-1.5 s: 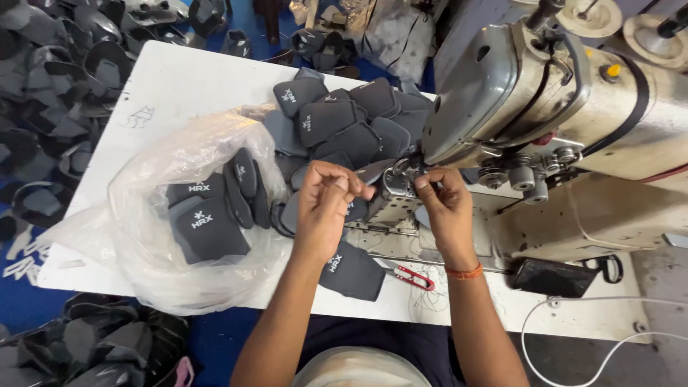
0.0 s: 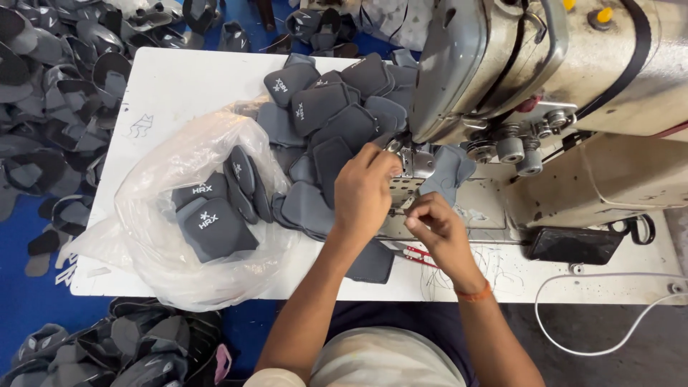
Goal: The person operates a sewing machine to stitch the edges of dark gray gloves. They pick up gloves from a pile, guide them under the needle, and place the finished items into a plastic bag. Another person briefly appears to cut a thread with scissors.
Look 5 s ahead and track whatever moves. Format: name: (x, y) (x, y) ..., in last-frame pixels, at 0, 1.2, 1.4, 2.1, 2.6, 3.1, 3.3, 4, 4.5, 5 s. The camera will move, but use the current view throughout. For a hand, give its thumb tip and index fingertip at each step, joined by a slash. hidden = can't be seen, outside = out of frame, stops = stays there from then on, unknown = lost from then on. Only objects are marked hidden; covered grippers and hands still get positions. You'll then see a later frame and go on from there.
dark gray HRX fabric piece: (380, 144) (380, 144) (361, 169) (360, 182) (357, 179) (378, 170) (387, 171) (387, 175) (377, 183) (378, 171)
left hand: (390, 171)/(395, 166) (391, 178)/(380, 144) (393, 170)/(389, 145) (356, 173)/(351, 170) (360, 176)/(356, 182) (384, 203)/(392, 192) (390, 212)/(396, 203) (404, 223)/(398, 208) (332, 160)/(324, 168) (371, 197)/(375, 206)
right hand: (406, 222)/(411, 222) (405, 221)/(400, 224) (407, 222)/(404, 225) (383, 243)/(381, 226) (402, 240)/(393, 230) (409, 231)/(400, 231) (406, 230)/(398, 230) (366, 254)/(362, 251) (404, 200)/(394, 203) (400, 190)/(394, 201)

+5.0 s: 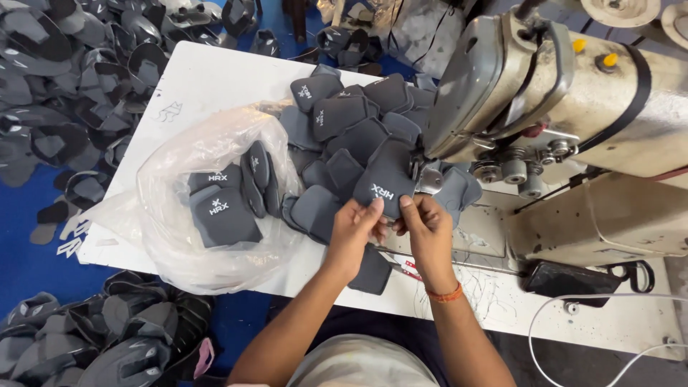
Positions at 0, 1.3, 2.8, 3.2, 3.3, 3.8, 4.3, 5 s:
dark gray HRX fabric piece: (387, 178) (406, 130) stops
dark gray HRX fabric piece: (226, 218) (226, 216) (405, 190) (402, 187) (400, 173) (392, 169) stops
left hand: (378, 202)/(380, 212) (241, 214)/(194, 198) (400, 163)/(399, 158) (404, 160)/(397, 139) (397, 176)/(387, 170) (399, 194)/(396, 190) (401, 194)/(393, 183) (388, 197)/(389, 208)
right hand: (406, 199)/(399, 209) (356, 278)/(356, 262) (417, 183)/(423, 196) (417, 192)/(418, 200) (417, 200)/(413, 202) (630, 225)/(643, 237) (645, 236)/(635, 250) (410, 215)/(396, 217)

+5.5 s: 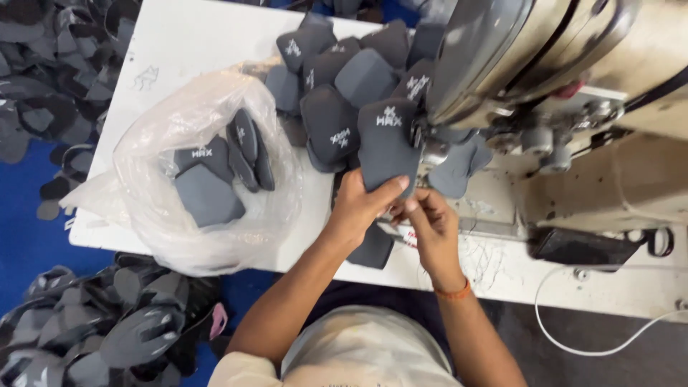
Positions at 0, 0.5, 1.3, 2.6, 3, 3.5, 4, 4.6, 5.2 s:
dark gray HRX fabric piece: (387, 145) (393, 135) (368, 149) (377, 173) (378, 180) (379, 155) (367, 106) (403, 122) (403, 122)
dark gray HRX fabric piece: (209, 196) (209, 196) (209, 196) (209, 196) (209, 196) (209, 196) (209, 196) (215, 207) (441, 234)
left hand: (402, 184)/(399, 191) (406, 170)/(399, 181) (401, 165)/(399, 187) (372, 183)/(368, 197) (389, 199)/(391, 220) (403, 171)/(399, 195) (406, 113)/(401, 100) (239, 207)/(186, 189) (407, 270)/(415, 270)
right hand: (412, 199)/(402, 199) (421, 180)/(413, 184) (414, 183)/(406, 183) (421, 175)/(411, 181) (408, 178)/(405, 190) (649, 199)/(640, 208) (656, 194)/outside (374, 273)/(375, 265) (470, 235)/(444, 220)

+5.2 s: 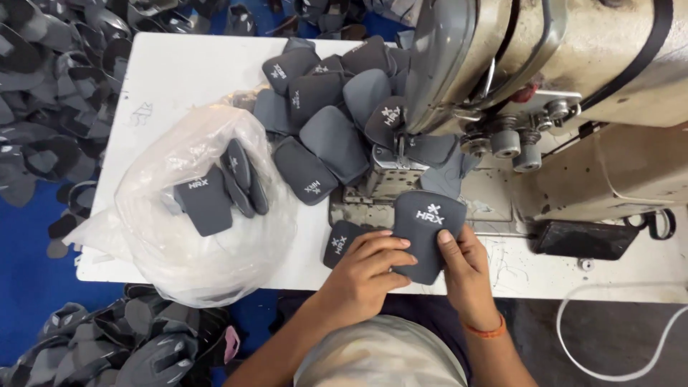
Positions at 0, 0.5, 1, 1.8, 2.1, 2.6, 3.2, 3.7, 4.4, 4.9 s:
dark gray HRX fabric piece: (426, 234) (390, 228) (378, 166) (375, 149) (372, 148) (377, 154) (369, 147) (371, 149) (369, 129) (350, 140)
left hand: (394, 275)/(401, 275) (397, 210)/(388, 196) (380, 136)/(374, 129) (377, 173)/(383, 178) (383, 174)/(384, 175) (396, 175)/(396, 181) (387, 177)/(387, 181) (391, 175)/(386, 187) (385, 157)/(379, 174) (385, 164)/(392, 191)
right hand: (456, 232)/(430, 219) (410, 222)/(408, 213) (395, 155)/(407, 167) (410, 189)/(399, 181) (401, 191)/(391, 182) (404, 187)/(395, 189) (399, 190)/(398, 197) (625, 192)/(682, 192) (397, 169)/(397, 174) (402, 174)/(395, 173)

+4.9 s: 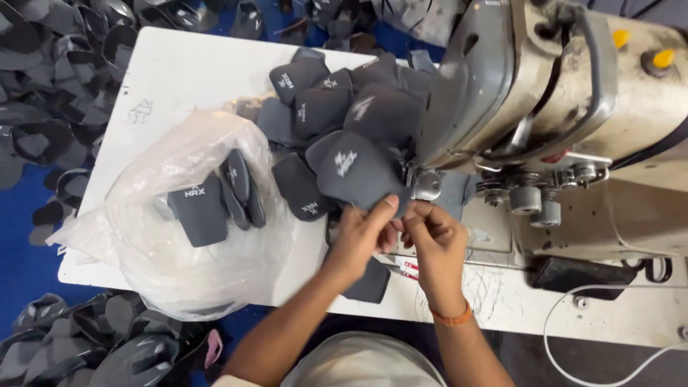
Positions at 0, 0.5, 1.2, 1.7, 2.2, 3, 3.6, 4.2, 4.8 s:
dark gray HRX fabric piece: (362, 174) (366, 187) (362, 192) (359, 202) (374, 200) (385, 168) stops
dark gray HRX fabric piece: (199, 211) (199, 211) (199, 211) (199, 211) (199, 211) (212, 205) (258, 251) (399, 246) (404, 200)
left hand: (396, 204)/(400, 230) (398, 206)/(393, 218) (389, 208)/(384, 211) (362, 229)/(354, 246) (396, 228)/(392, 250) (218, 196)/(201, 199) (275, 264)/(260, 266) (407, 228)/(405, 210) (402, 168)/(401, 147)
right hand: (412, 214)/(405, 212) (405, 222)/(397, 222) (407, 217)/(402, 223) (411, 216)/(407, 225) (428, 221)/(426, 225) unknown

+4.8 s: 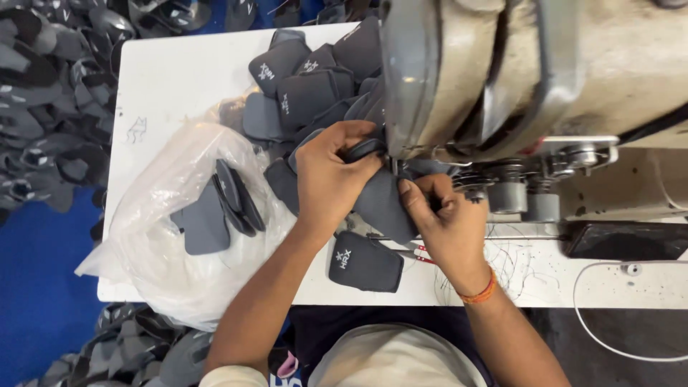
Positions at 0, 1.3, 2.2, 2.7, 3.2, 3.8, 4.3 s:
dark gray HRX fabric piece: (382, 196) (363, 190) (353, 177) (352, 165) (348, 184) (335, 194) (329, 199)
left hand: (377, 156)/(373, 132) (380, 219)/(383, 224) (377, 211)/(376, 223) (369, 195)/(367, 221) (374, 205)/(385, 232) (373, 205)/(372, 223) (374, 211)/(375, 223)
right hand: (404, 185)/(415, 196) (413, 220)/(398, 215) (395, 220)/(390, 222) (404, 203)/(400, 217) (405, 219)/(395, 217) (390, 217)/(377, 221) (391, 223)/(387, 226)

